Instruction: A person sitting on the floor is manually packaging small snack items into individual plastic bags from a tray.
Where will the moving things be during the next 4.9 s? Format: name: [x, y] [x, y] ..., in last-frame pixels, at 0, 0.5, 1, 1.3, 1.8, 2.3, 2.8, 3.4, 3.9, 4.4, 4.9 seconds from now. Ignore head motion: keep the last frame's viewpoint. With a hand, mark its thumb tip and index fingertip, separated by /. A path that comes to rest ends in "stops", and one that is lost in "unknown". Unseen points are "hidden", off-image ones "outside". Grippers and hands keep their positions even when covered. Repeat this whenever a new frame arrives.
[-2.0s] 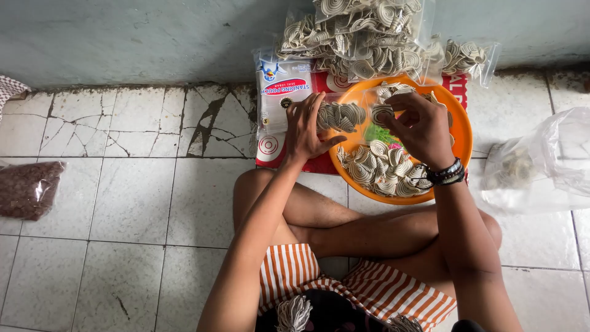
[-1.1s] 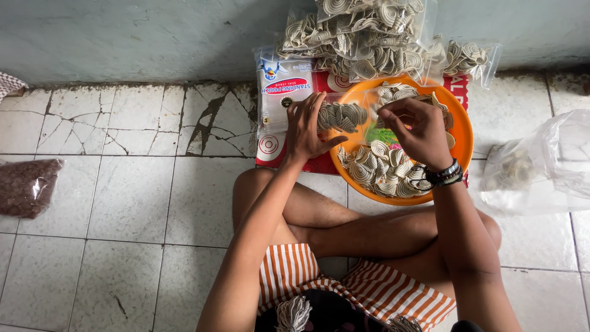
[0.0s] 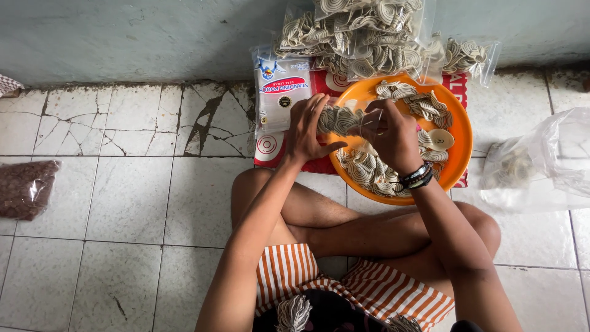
right hand: [357, 128]/[371, 110] [362, 122]/[367, 110] [375, 171]/[377, 144] [371, 157]/[380, 145] [348, 155]/[365, 147] [351, 164]/[345, 151] [347, 164]/[341, 157] [348, 164]/[342, 160] [347, 161]/[343, 160] [349, 162]/[341, 156] [354, 157]/[348, 158]

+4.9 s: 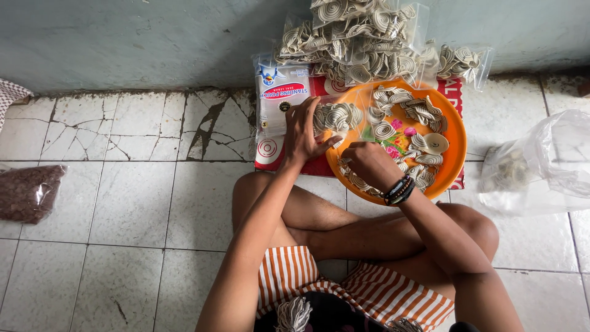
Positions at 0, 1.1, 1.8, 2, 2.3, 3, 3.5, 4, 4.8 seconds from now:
small stack of spiral snacks: [346, 165] [377, 116] [376, 115] [377, 114] [378, 114] [374, 115] [365, 118] [357, 120] hidden
right hand: [349, 161]/[343, 162] [374, 120]/[378, 105] [389, 108]/[386, 98] [389, 107]/[388, 97] [392, 107]/[392, 96] [381, 123]/[384, 112] [382, 120]/[374, 109] [370, 129]/[371, 121] [374, 144]/[373, 129]

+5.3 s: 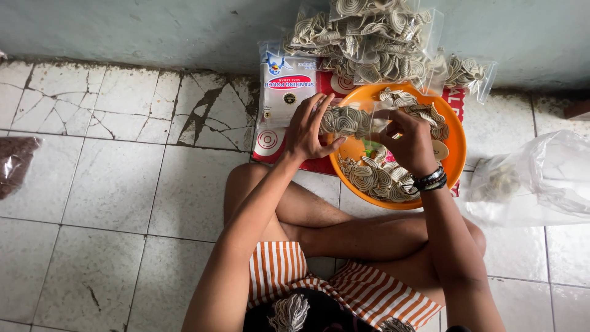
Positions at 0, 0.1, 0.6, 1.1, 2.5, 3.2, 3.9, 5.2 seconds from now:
clear plastic pouch of spiral snacks: [349, 121] [348, 121] [348, 122] [347, 121] [351, 115] [349, 147] [350, 144] [341, 137]
left hand: [345, 140]/[333, 94] [345, 140]/[333, 94] [345, 141]/[332, 93] [346, 138]/[330, 94] [341, 131]/[325, 85] [374, 128]/[371, 120] [377, 118]/[372, 115] [379, 112]/[360, 116]
right hand: [369, 137]/[376, 113] [369, 136]/[373, 114] [377, 129]/[374, 122] [388, 116]/[371, 124] [378, 124]/[377, 122] [386, 125]/[403, 104] [389, 130]/[406, 112] [365, 134]/[380, 114]

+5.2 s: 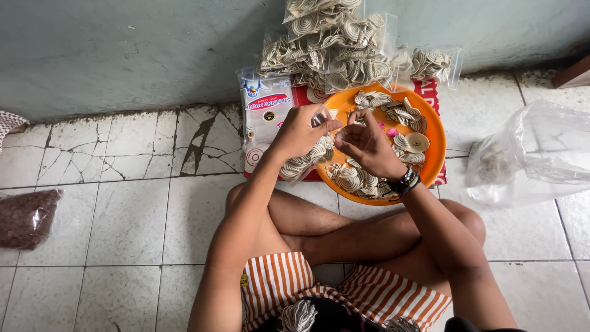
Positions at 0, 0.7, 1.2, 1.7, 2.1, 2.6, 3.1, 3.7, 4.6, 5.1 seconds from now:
clear plastic pouch of spiral snacks: [313, 150] [320, 145] [325, 144] [324, 138] [330, 136] [329, 133] [337, 140] [343, 140] [338, 144] [336, 140]
left hand: [342, 122]/[327, 129] [335, 121]/[328, 121] [337, 125]/[332, 130] [331, 114]/[328, 116] [333, 122]/[327, 118] [331, 116]/[327, 105] [346, 123]/[358, 94] [354, 115]/[355, 87] [352, 122]/[350, 107] [340, 122]/[339, 100]
right hand: [337, 144]/[348, 124] [341, 137]/[356, 121] [338, 140]/[352, 122] [347, 137]/[357, 110] [348, 135]/[359, 117] [348, 132]/[366, 122] [345, 139]/[365, 128] [356, 129]/[377, 123] [355, 135]/[382, 123] [361, 135]/[371, 107]

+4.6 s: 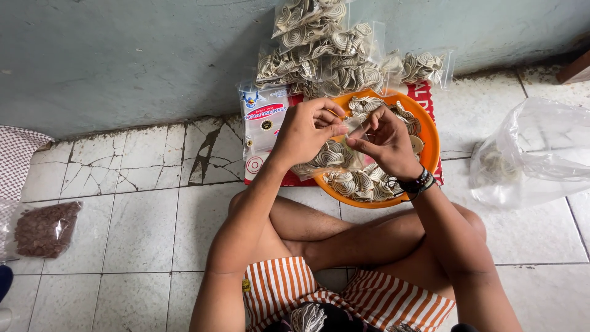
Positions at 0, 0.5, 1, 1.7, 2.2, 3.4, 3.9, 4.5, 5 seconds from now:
clear plastic pouch of spiral snacks: [332, 150] [329, 147] [340, 134] [343, 137] [345, 134] [345, 136] [344, 145] [342, 155] [340, 164]
left hand: [344, 129]/[342, 115] [331, 129]/[328, 108] [336, 125]/[329, 101] [337, 130]/[334, 106] [347, 131]/[352, 102] [347, 118]/[347, 118] [350, 124]/[349, 126] [352, 121]/[351, 132] [355, 127]/[356, 139]
right hand: [348, 141]/[374, 129] [355, 141]/[364, 114] [364, 127]/[366, 126] [356, 133]/[364, 128] [357, 130]/[361, 128] [353, 133]/[358, 134] [357, 139]/[359, 141] stops

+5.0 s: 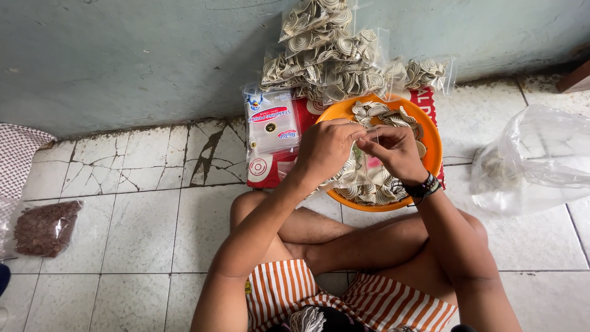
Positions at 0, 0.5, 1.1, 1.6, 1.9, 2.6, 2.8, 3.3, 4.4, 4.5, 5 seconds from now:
clear plastic pouch of spiral snacks: [343, 166] [338, 174] [328, 160] [322, 159] [346, 136] [301, 103] [300, 102] [311, 103] [306, 108] stops
left hand: [359, 129]/[359, 142] [365, 133]/[364, 141] [347, 119]/[348, 123] [347, 124]/[345, 129] [343, 135]/[332, 109] [296, 123]/[281, 96] [296, 121]/[282, 93] [313, 120]/[292, 91] [304, 165]/[286, 145] [310, 167]/[284, 141] [311, 169]/[284, 137]
right hand: [359, 147]/[363, 147] [360, 145]/[362, 149] [352, 161]/[354, 159] [345, 162]/[342, 160] [365, 135]/[358, 139] [373, 125]/[371, 113] [373, 124]/[372, 111] [372, 125]/[368, 114] [364, 137]/[358, 123] stops

